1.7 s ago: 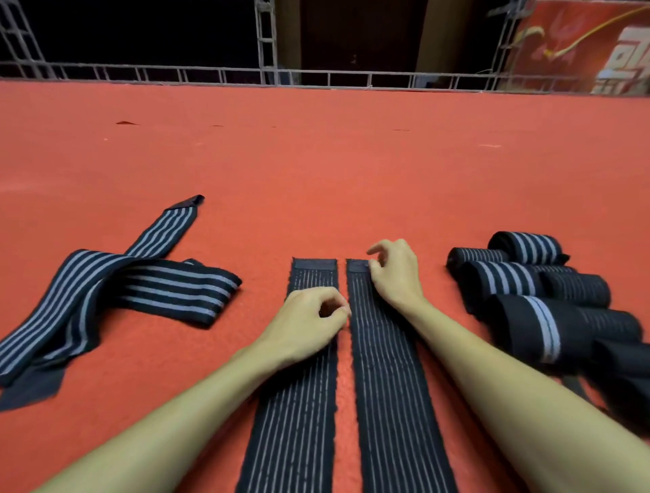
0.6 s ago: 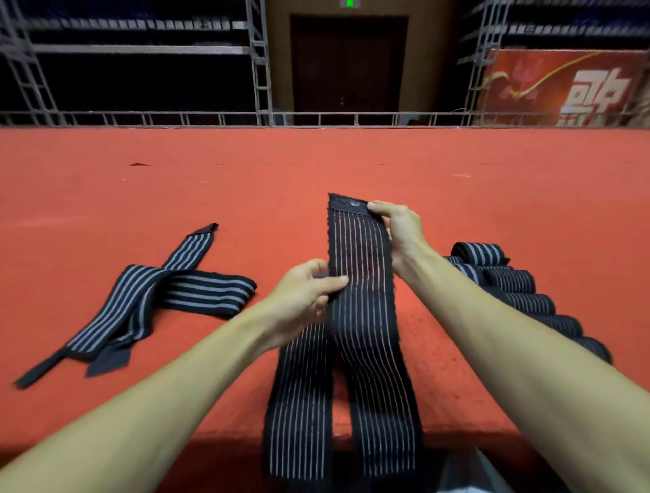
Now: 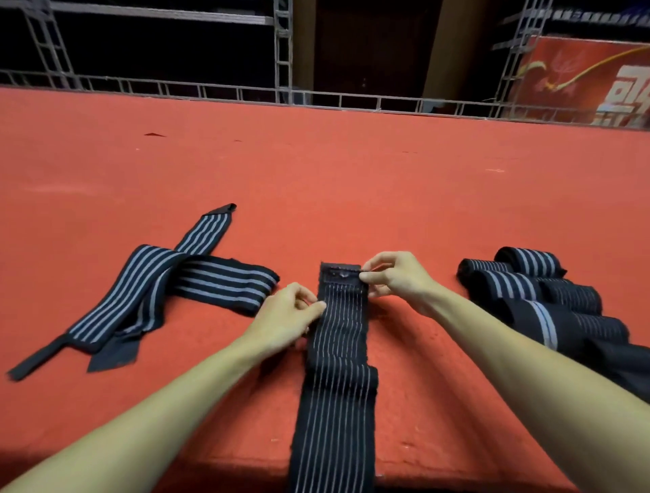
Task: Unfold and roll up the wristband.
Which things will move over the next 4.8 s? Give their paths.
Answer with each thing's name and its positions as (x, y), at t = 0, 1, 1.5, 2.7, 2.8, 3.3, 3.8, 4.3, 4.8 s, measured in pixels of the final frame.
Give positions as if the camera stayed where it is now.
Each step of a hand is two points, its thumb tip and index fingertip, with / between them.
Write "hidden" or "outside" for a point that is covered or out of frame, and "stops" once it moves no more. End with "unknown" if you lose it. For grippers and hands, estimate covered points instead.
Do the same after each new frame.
black thin-striped wrist wrap: (338, 371) (337, 324) (339, 324) hidden outside (410, 342) (397, 338) (401, 333) (401, 333)
left hand: (323, 300)/(316, 299) (328, 260)/(329, 263) (328, 258)/(330, 262) (462, 158)/(451, 191) (428, 187)/(435, 207) (382, 265)/(389, 254) (375, 278)/(387, 270) (383, 279)/(386, 271) (377, 281)/(386, 270)
right hand: (362, 280)/(365, 275) (355, 266)/(354, 266) (356, 263)/(351, 264) (494, 149)/(491, 174) (457, 180)/(447, 202) (403, 257)/(399, 258) (397, 264)/(389, 282) (395, 280)/(397, 271) (398, 268)/(390, 278)

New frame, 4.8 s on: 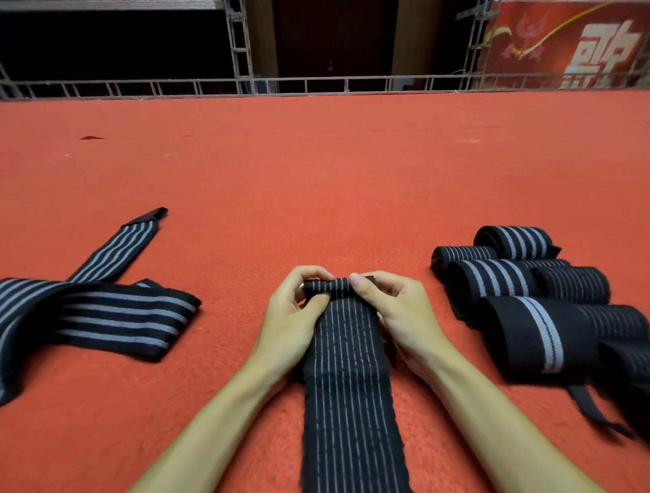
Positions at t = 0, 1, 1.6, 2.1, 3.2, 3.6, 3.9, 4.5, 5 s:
black thin-striped wrist wrap: (348, 381) (347, 383) (352, 382) (352, 379) (352, 382) (355, 373) (354, 361) (351, 349) (352, 335)
left hand: (326, 294)/(335, 280) (324, 295)/(331, 275) (331, 287)/(334, 271) (333, 294)/(335, 272) (333, 299)/(330, 270) (342, 304)/(339, 264) (336, 280)/(332, 266) (337, 316)/(337, 289) (342, 286)/(332, 272)
right hand: (350, 276)/(344, 289) (343, 286)/(339, 279) (345, 300)/(345, 283) (354, 276)/(344, 268) (350, 278)/(344, 271) (343, 288)/(344, 282) (347, 304)/(351, 285) (354, 271)/(343, 285) (352, 299)/(353, 268)

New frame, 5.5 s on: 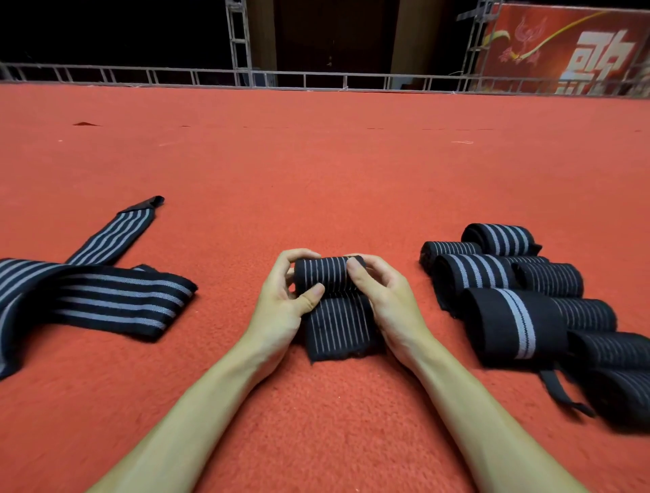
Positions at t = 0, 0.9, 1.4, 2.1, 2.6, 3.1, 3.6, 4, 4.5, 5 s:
black thin-striped wrist wrap: (335, 300) (334, 276) (340, 284) (431, 215) (440, 236) stops
black wrap with wide grey stripes: (120, 300) (120, 300) (120, 300) (120, 300) (120, 300) (120, 300) (166, 302) (220, 314) (302, 344) (260, 358)
left hand: (328, 288)/(322, 260) (319, 283)/(312, 253) (326, 286)/(320, 259) (416, 216)/(412, 207) (419, 225)/(416, 217) (191, 275)/(209, 264) (58, 315)/(86, 288) (107, 306)/(128, 275) (231, 375)/(244, 337) (163, 365)/(154, 348)
right hand: (343, 263)/(337, 262) (344, 266)/(344, 251) (340, 276)/(350, 268) (497, 211)/(492, 202) (476, 226)/(467, 217) (272, 286)/(271, 270) (151, 309)/(163, 284) (266, 307)/(255, 295) (418, 334)/(402, 329) (257, 345)/(251, 316)

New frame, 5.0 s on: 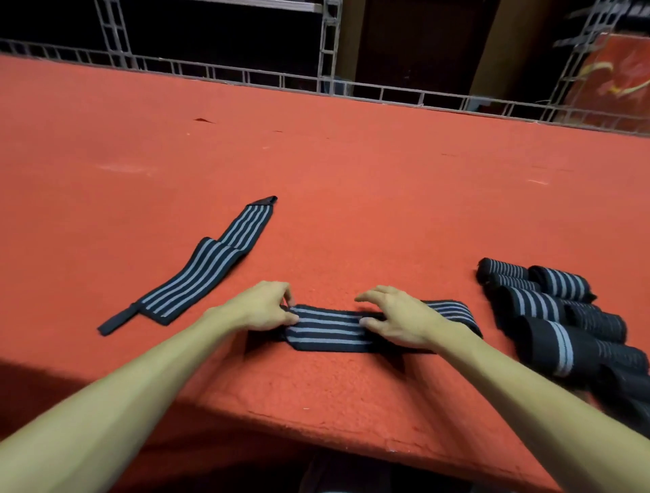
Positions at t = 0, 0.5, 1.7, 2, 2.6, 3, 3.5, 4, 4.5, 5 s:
black wrap with wide grey stripes: (350, 330) (395, 272) (441, 322) (424, 340) (435, 361) stops
black wrap with wide grey stripes: (208, 264) (208, 264) (208, 264) (208, 264) (208, 264) (216, 256) (211, 264) (287, 295) (331, 320) (354, 343)
left hand: (299, 317)/(293, 306) (353, 219)/(324, 203) (448, 305)/(446, 287) (434, 316)/(416, 280) (391, 301)/(404, 294) (221, 265)/(218, 242) (199, 273)/(183, 271) (287, 287)/(285, 283) (335, 292)/(320, 329) (268, 276)/(275, 273)
right hand: (361, 318)/(355, 299) (385, 224)/(391, 236) (480, 213)/(479, 204) (443, 250)/(442, 241) (422, 280)/(414, 267) (326, 286)/(319, 278) (300, 299)/(296, 292) (299, 270)/(304, 272) (362, 331)/(363, 322) (339, 288)/(343, 291)

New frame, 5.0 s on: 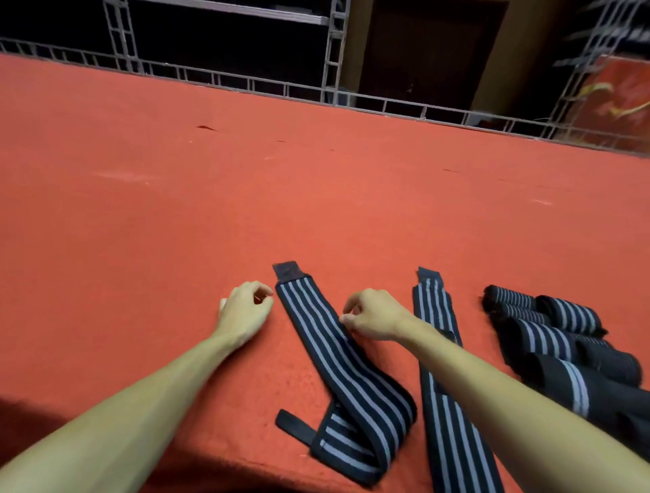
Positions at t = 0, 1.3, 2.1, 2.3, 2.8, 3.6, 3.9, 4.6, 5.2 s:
black wrap with wide grey stripes: (445, 396) (445, 396) (445, 396) (445, 396) (445, 396) (431, 356) (457, 348) (373, 341) (378, 341)
black wrap with wide grey stripes: (355, 376) (471, 332) (447, 400) (423, 378) (394, 340) (410, 346) (410, 346) (410, 346) hidden
left hand: (267, 299)/(274, 296) (430, 332)/(436, 327) (422, 369)/(430, 364) (405, 336)/(407, 338) (386, 320)/(377, 290) (435, 305)/(419, 283) (481, 304)/(479, 304) (387, 285)/(385, 289) (379, 265)/(380, 266)
right hand: (341, 316)/(345, 319) (491, 183)/(482, 173) (448, 251)/(441, 245) (438, 247)/(439, 248) (409, 277)/(409, 274) (449, 262)/(450, 262) (491, 228)/(492, 223) (423, 277)/(424, 275) (399, 276)/(401, 276)

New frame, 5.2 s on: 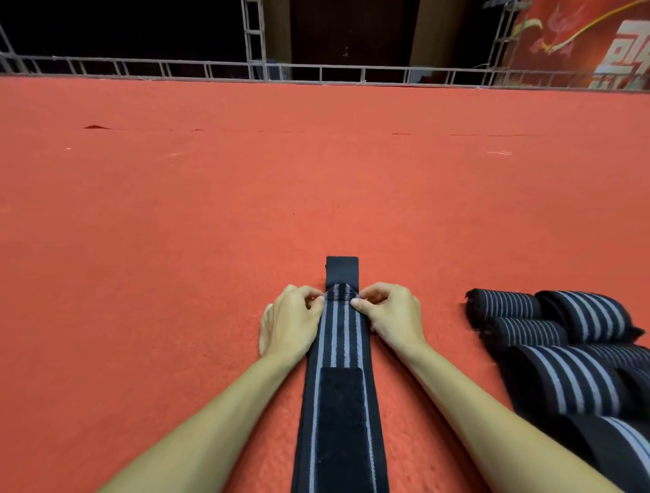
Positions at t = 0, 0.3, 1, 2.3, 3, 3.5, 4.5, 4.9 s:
black wrap with wide grey stripes: (340, 391) (338, 390) (363, 456) (364, 441) (369, 451) (369, 445) (371, 436) (372, 431)
left hand: (319, 291)/(322, 290) (321, 296)/(324, 295) (378, 298)/(432, 330) (359, 343)/(367, 320) (374, 377)/(364, 333) (360, 368)/(361, 323) (372, 389)/(370, 352) (386, 360)/(359, 319)
right hand: (351, 299)/(354, 299) (349, 304)/(355, 299) (463, 312)/(472, 286) (391, 345)/(387, 325) (401, 350)/(383, 339) (385, 359)/(377, 352) (393, 335)/(378, 342) (383, 366)/(383, 340)

